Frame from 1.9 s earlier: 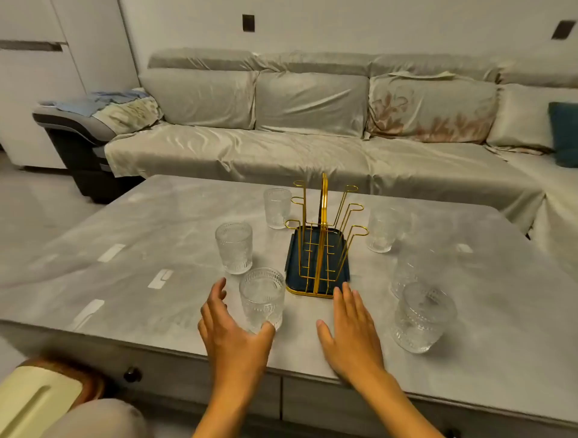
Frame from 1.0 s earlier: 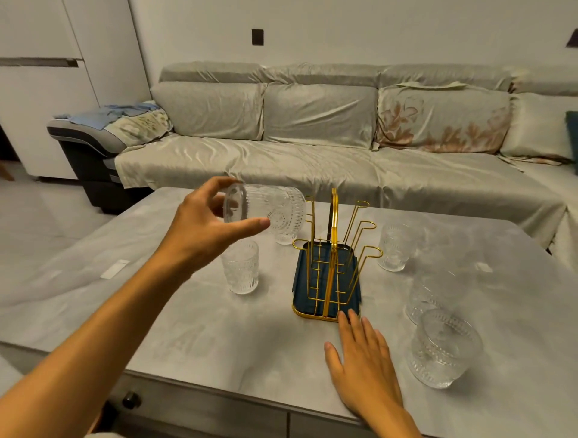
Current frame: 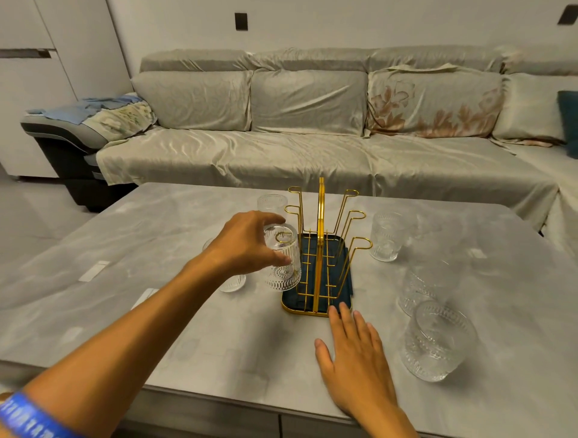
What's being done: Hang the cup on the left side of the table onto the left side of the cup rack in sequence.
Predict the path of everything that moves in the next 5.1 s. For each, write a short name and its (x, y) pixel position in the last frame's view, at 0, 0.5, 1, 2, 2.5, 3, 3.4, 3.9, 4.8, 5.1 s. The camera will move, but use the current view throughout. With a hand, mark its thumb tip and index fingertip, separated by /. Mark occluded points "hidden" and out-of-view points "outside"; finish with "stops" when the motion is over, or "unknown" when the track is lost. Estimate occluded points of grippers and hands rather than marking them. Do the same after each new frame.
ribbed clear glass cup: (229, 278) (229, 278) (223, 261) (272, 172) (282, 201) (287, 214) stops
ribbed clear glass cup: (272, 205) (272, 205) (272, 205) (272, 205) (272, 205) (272, 205) (272, 205) (272, 205) (235, 172) (270, 150)
left hand: (293, 258)/(284, 216) (211, 239)/(195, 220) (237, 282)/(225, 250) (288, 170)/(280, 143) (295, 201)/(288, 172) (296, 220)/(294, 193) (300, 222)/(297, 197) (270, 232)/(254, 217) (245, 163)/(219, 147) (278, 143)/(255, 123)
right hand: (319, 337)/(337, 299) (318, 337)/(336, 299) (317, 335)/(337, 299) (313, 332)/(332, 295) (312, 333)/(332, 296) (311, 334)/(330, 295) (310, 332)/(330, 294) (311, 320)/(327, 324) (319, 317)/(331, 344) (316, 324)/(328, 340)

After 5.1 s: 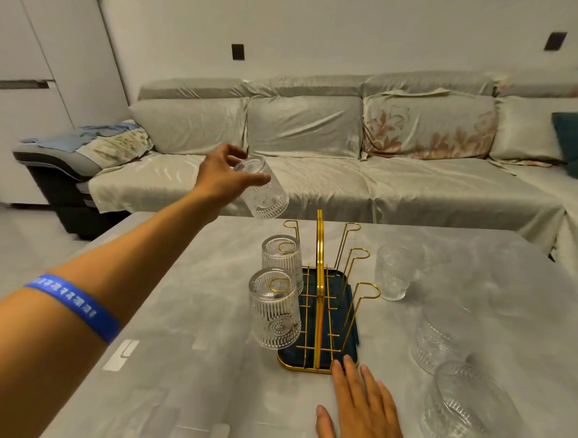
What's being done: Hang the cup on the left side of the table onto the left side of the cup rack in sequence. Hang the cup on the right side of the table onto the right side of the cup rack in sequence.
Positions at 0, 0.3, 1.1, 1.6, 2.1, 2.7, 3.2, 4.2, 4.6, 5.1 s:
ribbed clear glass cup: (261, 188) (280, 206) (288, 227) stops
ribbed clear glass cup: (468, 405) (468, 405) (468, 405) (468, 405) (468, 405) (468, 405) (452, 381) (369, 314) stops
left hand: (272, 177)/(247, 156) (290, 200)/(270, 179) (299, 233)/(291, 205) (297, 236)/(286, 208) (236, 287)/(235, 274) (305, 392)/(284, 339) (310, 404)/(286, 343) (313, 411)/(293, 348) stops
right hand: (319, 389)/(333, 403) (321, 383)/(334, 380) (321, 379)/(338, 369) (324, 379)/(337, 406) (320, 400)/(334, 354) outside (434, 420)/(472, 359) (346, 304)/(364, 276) (350, 308)/(368, 280) (445, 345)/(521, 326)

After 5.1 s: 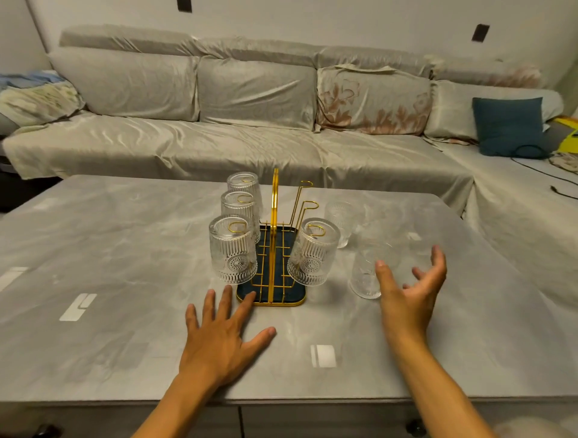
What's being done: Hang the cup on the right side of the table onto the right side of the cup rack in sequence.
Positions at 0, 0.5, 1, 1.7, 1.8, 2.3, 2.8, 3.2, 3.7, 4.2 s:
ribbed clear glass cup: (375, 269) (369, 261) (331, 172) (309, 213) stops
ribbed clear glass cup: (341, 224) (341, 224) (341, 224) (341, 224) (341, 224) (341, 224) (343, 227) (355, 174) (316, 167) (307, 188)
right hand: (372, 267)/(424, 249) (352, 273)/(380, 247) (320, 169)/(342, 143) (299, 218)/(310, 193) (299, 218)/(311, 194) (349, 194)/(360, 188) (327, 235)/(345, 225) (351, 169)/(373, 164) (300, 156)/(318, 146) (292, 179)/(307, 169)

